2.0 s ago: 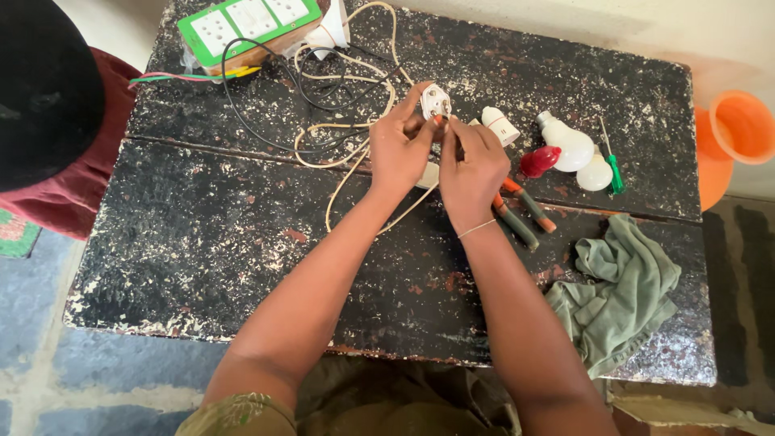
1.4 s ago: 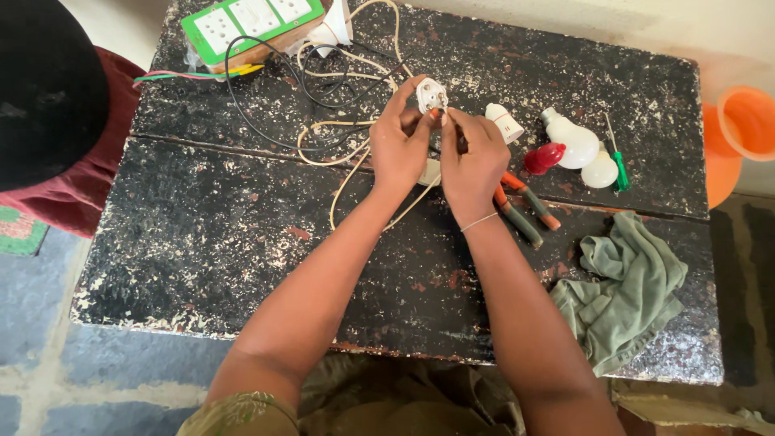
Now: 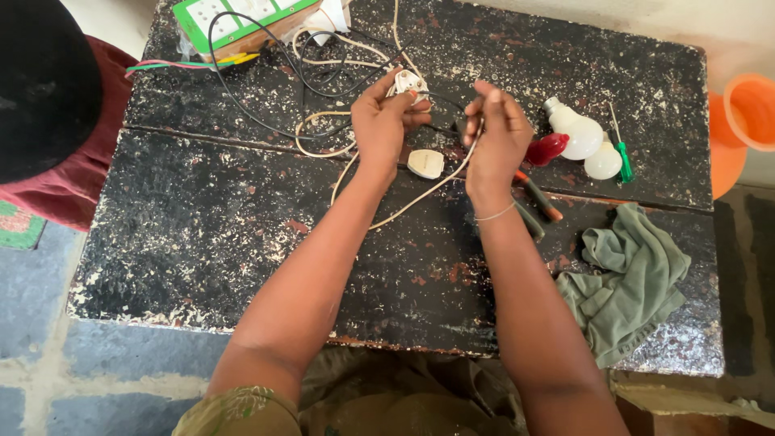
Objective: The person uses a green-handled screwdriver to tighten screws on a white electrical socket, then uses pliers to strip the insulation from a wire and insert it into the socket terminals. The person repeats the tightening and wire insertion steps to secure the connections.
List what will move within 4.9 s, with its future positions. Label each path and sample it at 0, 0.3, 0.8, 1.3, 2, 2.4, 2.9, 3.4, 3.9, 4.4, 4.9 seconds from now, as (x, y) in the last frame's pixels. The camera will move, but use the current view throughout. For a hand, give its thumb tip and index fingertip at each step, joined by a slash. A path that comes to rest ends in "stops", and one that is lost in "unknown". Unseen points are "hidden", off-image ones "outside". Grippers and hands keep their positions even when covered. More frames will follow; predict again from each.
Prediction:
white plug socket body: (407, 84) (398, 76) (399, 76) (405, 76) (409, 79) (408, 80) (410, 79) (409, 79) (412, 76) (438, 87) (451, 92)
left hand: (410, 94)/(402, 70) (400, 87)/(386, 59) (404, 88)/(391, 58) (407, 89)/(395, 56) (412, 91)/(398, 58) (412, 91)/(398, 59) (413, 89)/(397, 58) (413, 91)/(396, 60) (414, 89)/(399, 57) (439, 100)/(432, 64) (440, 107)/(442, 74)
right hand: (493, 94)/(477, 84) (482, 114)/(474, 74) (464, 121)/(488, 70) (467, 133)/(476, 109) (465, 134)/(463, 128) (465, 135)/(466, 128) (467, 126)/(463, 121) (469, 125)/(463, 113) (458, 134)/(455, 104) (467, 134)/(471, 116) (477, 130)/(484, 107)

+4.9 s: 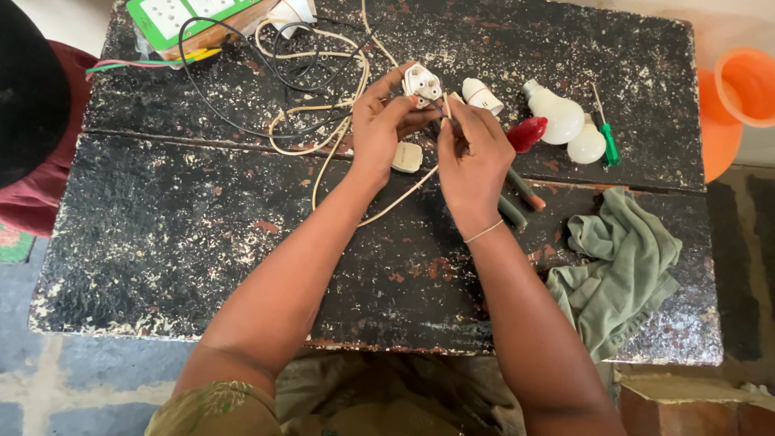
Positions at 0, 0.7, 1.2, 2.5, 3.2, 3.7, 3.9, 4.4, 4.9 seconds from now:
white plug socket body: (421, 84) (420, 80) (425, 84) (426, 84) (439, 89) (440, 95) (438, 92) (432, 89) (440, 96)
left hand: (411, 99)/(412, 65) (423, 98)/(411, 62) (429, 100)/(417, 63) (427, 104)/(418, 65) (435, 108)/(426, 67) (437, 112)/(432, 73) (434, 112)/(433, 72) (432, 109)/(423, 69) (442, 111)/(434, 77)
right hand: (448, 122)/(452, 97) (447, 126)/(447, 106) (445, 126)/(446, 107) (439, 122)/(441, 105) (453, 114)/(459, 103) (450, 119)/(452, 114) (454, 113)/(454, 109) (447, 112)/(453, 99) (461, 110)/(462, 104)

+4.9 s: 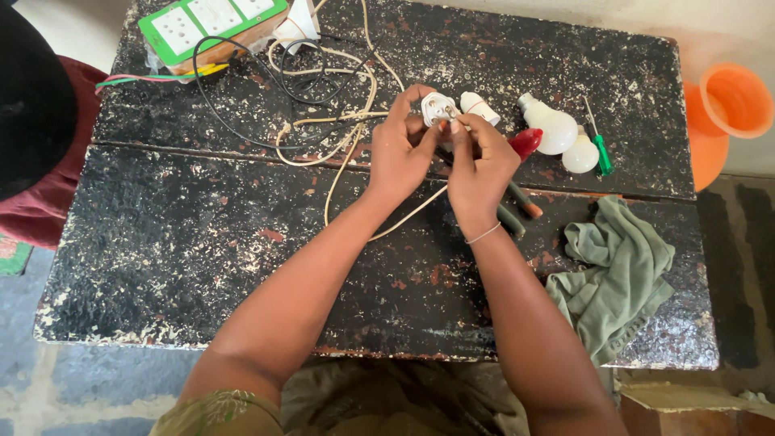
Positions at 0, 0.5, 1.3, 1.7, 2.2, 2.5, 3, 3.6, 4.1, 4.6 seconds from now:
white plug socket body: (438, 109) (436, 108) (438, 109) (439, 111) (448, 115) (451, 119) (438, 109) stops
left hand: (440, 124)/(433, 92) (440, 123)/(430, 91) (438, 127)/(431, 90) (435, 129)/(431, 90) (438, 132)/(442, 91) (444, 137)/(451, 105) (434, 124)/(432, 88) (441, 129)/(443, 89) (445, 137)/(438, 75) (442, 134)/(439, 74)
right hand: (459, 123)/(460, 117) (451, 130)/(456, 126) (454, 129)/(459, 128) (451, 132)/(456, 129) (458, 129)/(464, 128) (461, 129)/(468, 132) (449, 129)/(453, 121) (448, 133)/(457, 129) (465, 133)/(455, 122) (460, 129)/(458, 120)

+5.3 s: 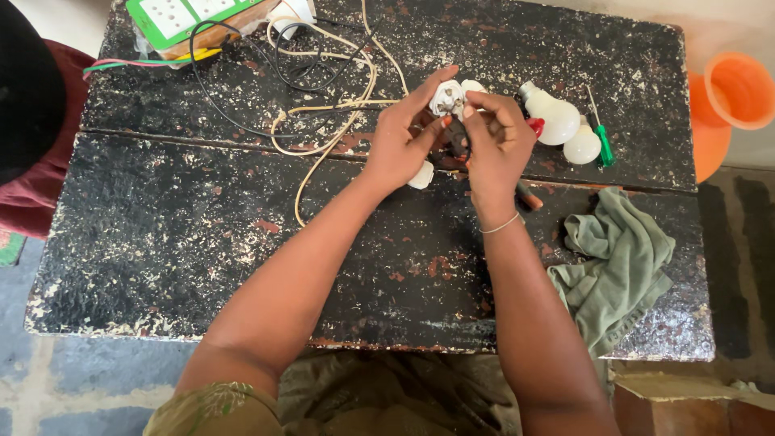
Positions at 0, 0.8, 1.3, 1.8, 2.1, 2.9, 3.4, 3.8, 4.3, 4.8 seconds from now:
white plug socket body: (447, 98) (438, 86) (449, 93) (451, 100) (451, 99) (457, 109) (449, 102) (459, 103) (458, 103) (452, 106)
cream electrical wire: (311, 172) (314, 171) (314, 170) (318, 169) (319, 169) (319, 170) (319, 169) (320, 164) (324, 166) (326, 165)
left hand: (443, 123)/(453, 68) (447, 108)/(433, 55) (449, 113)/(445, 64) (448, 115)/(451, 76) (447, 113)/(450, 80) (454, 121)/(458, 86) (443, 114)/(443, 86) (448, 120)/(450, 84) (450, 118)/(453, 86) (444, 117)/(449, 99)
right hand: (469, 109)/(470, 97) (458, 112)/(463, 102) (457, 115)/(464, 103) (462, 116)/(467, 110) (462, 118)/(466, 108) (469, 117)/(477, 114) (455, 115)/(464, 111) stops

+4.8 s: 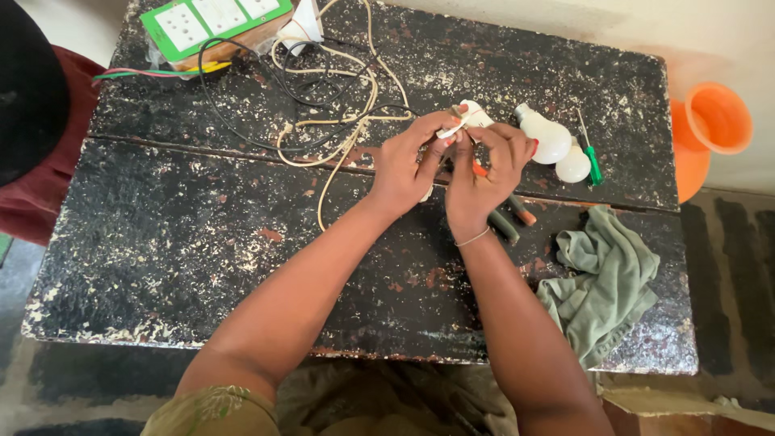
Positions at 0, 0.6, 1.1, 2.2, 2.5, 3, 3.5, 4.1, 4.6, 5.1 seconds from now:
white plug socket body: (454, 126) (454, 124) (432, 108) (422, 108) (420, 103) (418, 103) (419, 103) (419, 104) (411, 101) (401, 95)
green-handled screwdriver: (590, 150) (590, 150) (590, 150) (665, 110) (551, 105) (492, 133) (485, 132) (486, 132) (474, 134) (462, 133)
left hand: (446, 136)/(451, 119) (445, 136)/(447, 117) (431, 122)/(423, 82) (432, 121)/(425, 84) (428, 120)/(419, 79) (423, 121)/(418, 76) (426, 121)/(417, 76) (428, 120)/(420, 78) (416, 112)/(408, 82) (405, 109)/(399, 78)
right hand: (461, 133)/(470, 134) (456, 136)/(465, 131) (505, 124)/(506, 122) (661, 131)/(660, 127) (584, 117)/(585, 110) (527, 139)/(524, 132) (521, 143)/(518, 132) (521, 142)/(519, 130) (505, 147)/(526, 121) (487, 151)/(501, 147)

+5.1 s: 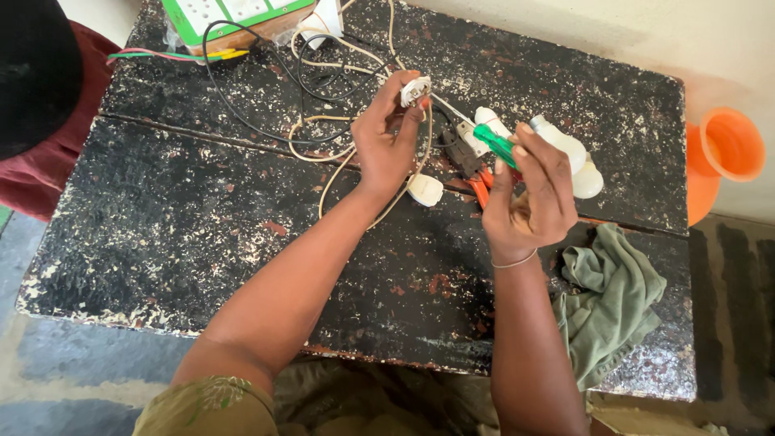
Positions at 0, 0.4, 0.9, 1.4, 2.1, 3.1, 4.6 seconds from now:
white plug socket body: (415, 91) (414, 91) (426, 99) (451, 122) (462, 134) (465, 137) (456, 116)
green-handled screwdriver: (480, 131) (482, 132) (513, 140) (510, 155) (505, 174) (504, 178) (488, 164)
left hand: (418, 106)/(414, 74) (416, 105)/(412, 74) (428, 111)/(426, 81) (447, 134)/(453, 104) (456, 144)/(467, 121) (454, 145)/(469, 123) (450, 125)/(452, 92)
right hand: (500, 153)/(515, 149) (503, 153)/(518, 153) (549, 157)/(567, 139) (542, 145)/(530, 137) (473, 142)/(484, 136) (476, 144)/(484, 138) (462, 142)/(471, 135)

